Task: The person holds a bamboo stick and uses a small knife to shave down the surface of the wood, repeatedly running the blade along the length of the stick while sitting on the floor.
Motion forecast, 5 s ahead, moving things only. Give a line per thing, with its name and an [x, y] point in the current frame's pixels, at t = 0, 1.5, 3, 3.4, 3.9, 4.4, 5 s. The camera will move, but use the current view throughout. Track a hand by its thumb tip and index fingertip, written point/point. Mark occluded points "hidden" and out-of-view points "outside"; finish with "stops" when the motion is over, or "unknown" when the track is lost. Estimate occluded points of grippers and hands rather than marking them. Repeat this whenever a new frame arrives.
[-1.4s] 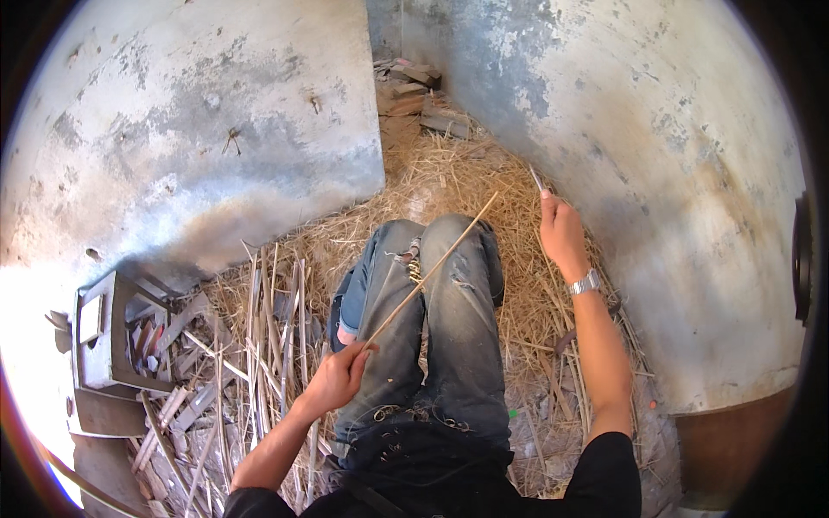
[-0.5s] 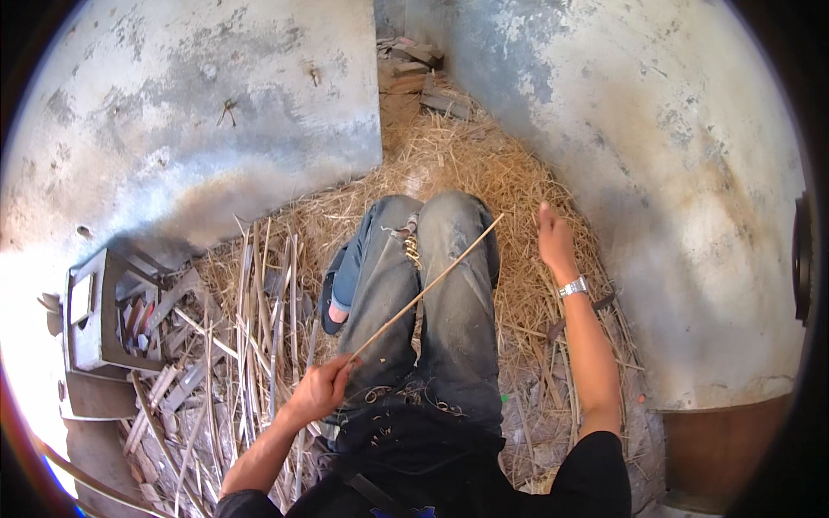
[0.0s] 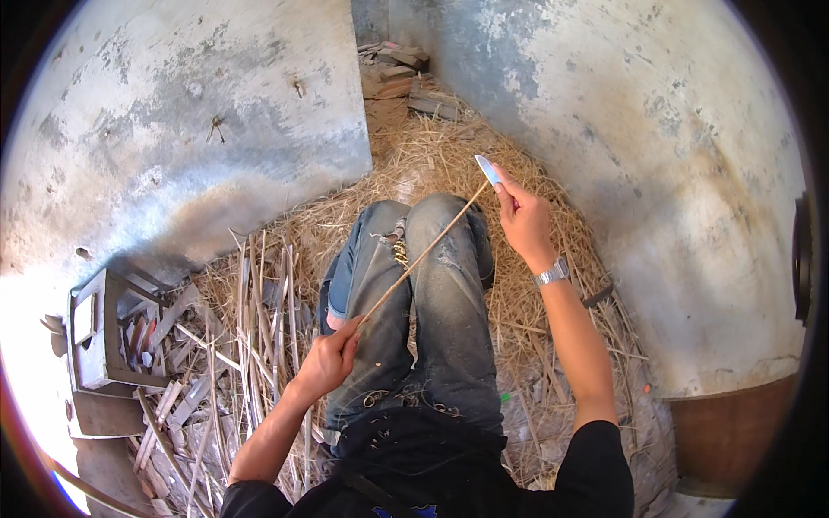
thin bamboo stick: [417, 260] [419, 254] [418, 240] [421, 239] [428, 229] [457, 216] [435, 237]
small knife with pink handle: [491, 175] [491, 164] [552, 235] [510, 169] [436, 210] [446, 242] [458, 222]
left hand: [356, 337]/[362, 317] [354, 323]/[366, 311] [354, 306]/[362, 303] [353, 303]/[361, 297] [361, 292]/[369, 288] [398, 281]/[405, 284] [379, 301]/[386, 305]
right hand: [499, 187]/[497, 165] [494, 186]/[493, 162] [548, 247]/[554, 222] [517, 189]/[516, 163] [456, 225]/[446, 201] [457, 253]/[437, 230] [471, 233]/[449, 219]

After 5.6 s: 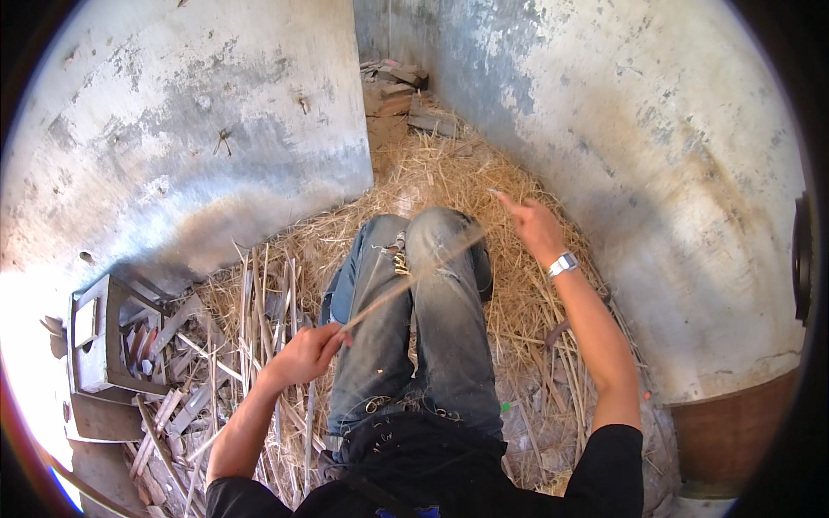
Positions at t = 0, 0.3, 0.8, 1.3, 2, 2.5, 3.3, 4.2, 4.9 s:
thin bamboo stick: [412, 280] [404, 277] [424, 262] [416, 267] [412, 273] [412, 273] [415, 280] [415, 281] [460, 237]
small knife with pink handle: [501, 198] [536, 190] [477, 205] [470, 220] [465, 223] [461, 236] [491, 199] [482, 209] [448, 236]
left hand: [340, 337]/[346, 339] [325, 350]/[332, 352] [362, 326]/[363, 328] [347, 331]/[349, 334] [350, 340]/[353, 353] [352, 339]/[355, 355] [345, 344]/[347, 360] [350, 337]/[354, 347] [409, 294]/[411, 310]
right hand: [518, 213]/[503, 198] [536, 205]/[530, 184] [488, 229]/[471, 213] [492, 237]/[469, 220] [482, 240]/[462, 220] [477, 248]/[452, 232] [500, 217]/[496, 194] [489, 223]/[489, 202] [460, 256]/[451, 231]

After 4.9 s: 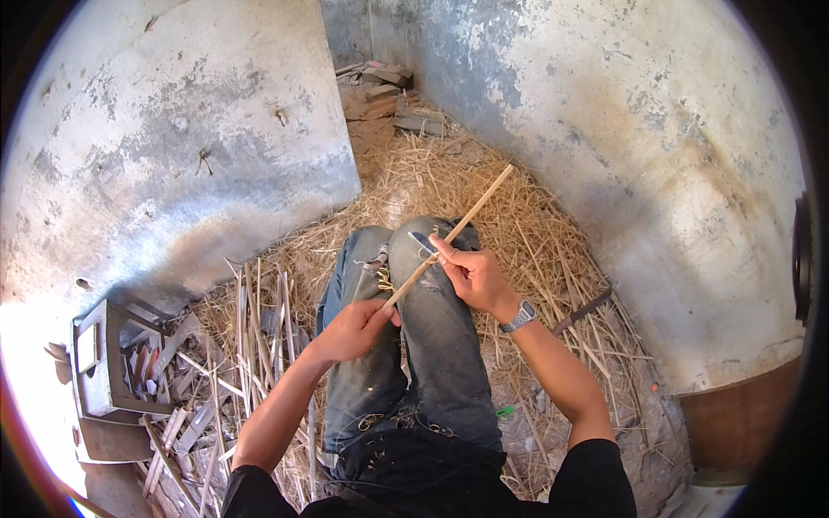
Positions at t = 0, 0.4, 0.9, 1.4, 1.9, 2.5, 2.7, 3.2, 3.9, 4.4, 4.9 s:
thin bamboo stick: [440, 246] [445, 226] [434, 239] [400, 280] [401, 273] [442, 233] [443, 232] [445, 226] [400, 274] [415, 253] [446, 226]
small knife with pink handle: [427, 246] [495, 201] [468, 213] [467, 186] [442, 205] [419, 249] [424, 256] [416, 251] [467, 192] [445, 206] [422, 246]
left hand: [391, 309]/[396, 325] [390, 299]/[394, 317] [387, 309]/[390, 318] [340, 352]/[344, 359] [352, 344]/[353, 349] [386, 298]/[388, 309] [387, 298]/[388, 308] [390, 294]/[392, 302] [342, 340]/[344, 345] [360, 316]/[362, 324] [383, 289]/[384, 298]
right hand: [442, 265]/[431, 240] [494, 221]/[498, 196] [437, 227]/[461, 224] [468, 196]/[471, 211] [449, 210]/[457, 234] [429, 256]/[446, 274] [432, 266]/[447, 285] [412, 273]/[422, 262] [473, 201]/[480, 222] [452, 212]/[455, 232] [433, 248]/[447, 269]

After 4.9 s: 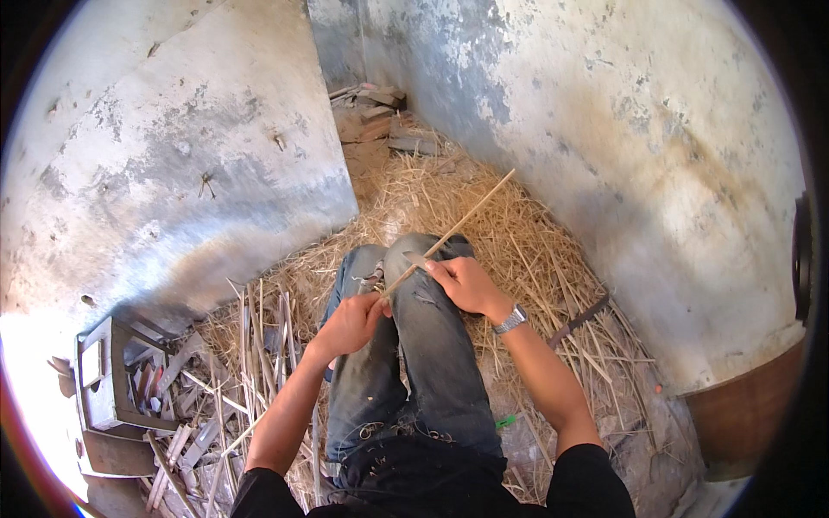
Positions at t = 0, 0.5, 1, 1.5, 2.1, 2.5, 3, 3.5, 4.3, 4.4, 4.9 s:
thin bamboo stick: [440, 242] [442, 241] [432, 247] [433, 249] [425, 258] [386, 307] [398, 314] [402, 287] [413, 272] [419, 266] [426, 251]
small knife with pink handle: [418, 262] [424, 245] [453, 240] [414, 262] [411, 270] [449, 237] [479, 225] [474, 212] [449, 231] [461, 227] [431, 260]
left hand: [382, 303]/[383, 312] [383, 308]/[383, 315] [384, 307]/[389, 319] [387, 311]/[390, 329] [382, 322]/[383, 338] [334, 376]/[339, 393] [336, 382]/[341, 397] [349, 347]/[354, 365] [365, 333]/[370, 351] [373, 326]/[378, 346] [382, 311]/[384, 330]
right hand: [429, 264]/[443, 283] [411, 262]/[425, 264] [443, 254]/[451, 265] [423, 271]/[441, 276] [421, 276]/[444, 285] [456, 246]/[472, 266] [453, 235]/[485, 252] [481, 222]/[479, 240] [459, 240]/[470, 257] [466, 237]/[475, 254] [438, 263]/[451, 277]

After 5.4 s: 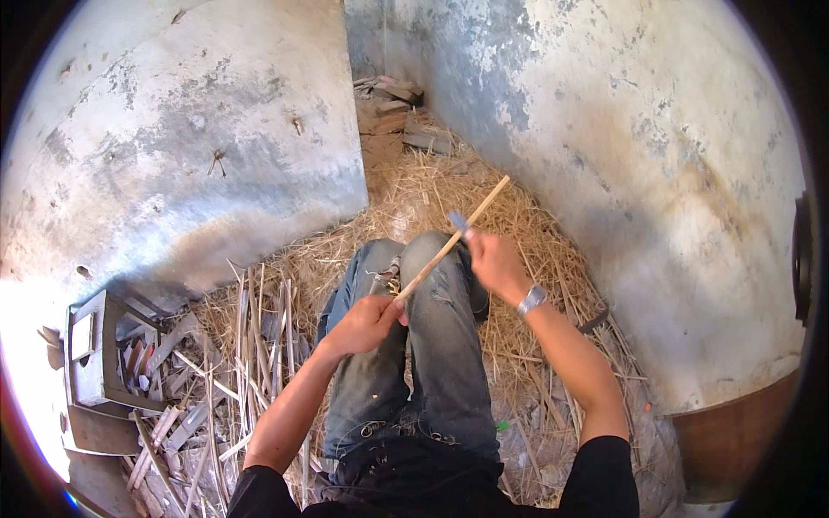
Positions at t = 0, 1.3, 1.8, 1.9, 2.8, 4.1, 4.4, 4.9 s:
thin bamboo stick: [444, 250] [450, 243] [428, 279] [433, 279] [427, 279] [458, 244] [452, 243] [434, 264]
small knife with pink handle: [461, 225] [440, 255] [455, 225] [496, 210] [496, 197] [448, 258] [407, 314] [481, 217]
left hand: [402, 303]/[401, 321] [400, 305]/[392, 318] [364, 338]/[358, 349] [367, 337]/[364, 346] [369, 346]/[371, 327] [407, 304]/[405, 299] [406, 300]/[402, 299] [380, 327]/[376, 313]
right hand: [469, 235]/[478, 254] [448, 259]/[463, 269] [461, 229]/[468, 244] [494, 216]/[494, 237] [499, 207]/[499, 224] [435, 272]/[447, 270] [410, 332]/[415, 325] [488, 235]/[486, 206]

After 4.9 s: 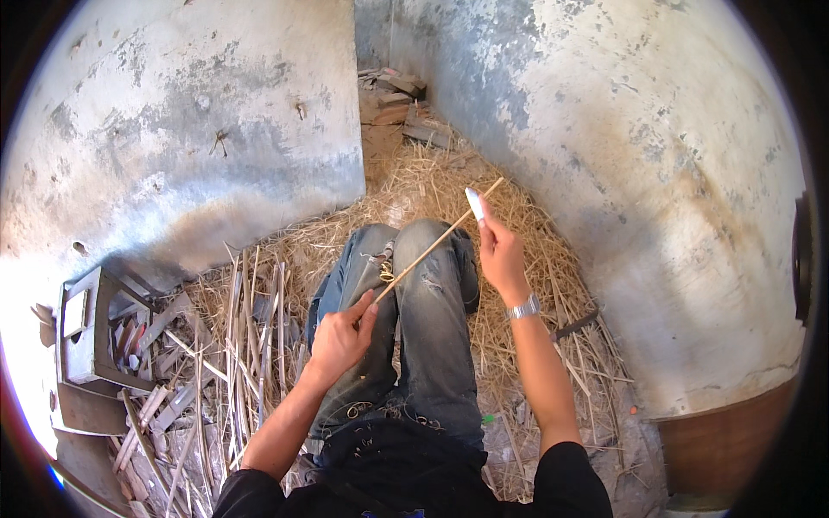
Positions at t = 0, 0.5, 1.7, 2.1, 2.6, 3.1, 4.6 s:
thin bamboo stick: [429, 250] [422, 256] [447, 241] [453, 231] [453, 229] [450, 229] [471, 199]
small knife with pink handle: [477, 207] [488, 192] [455, 224] [437, 236] [419, 249] [428, 237] [414, 299]
left hand: [372, 309]/[368, 296] [366, 317]/[368, 292] [397, 288]/[397, 283] [406, 277]/[400, 286] [408, 271]/[400, 283] [393, 292]/[392, 279] [386, 305]/[397, 323]
right hand: [483, 226]/[483, 197] [490, 209]/[490, 187] [462, 240]/[461, 216] [445, 255]/[440, 234] [445, 258]/[435, 238] [442, 251]/[435, 226] [427, 305]/[411, 288]

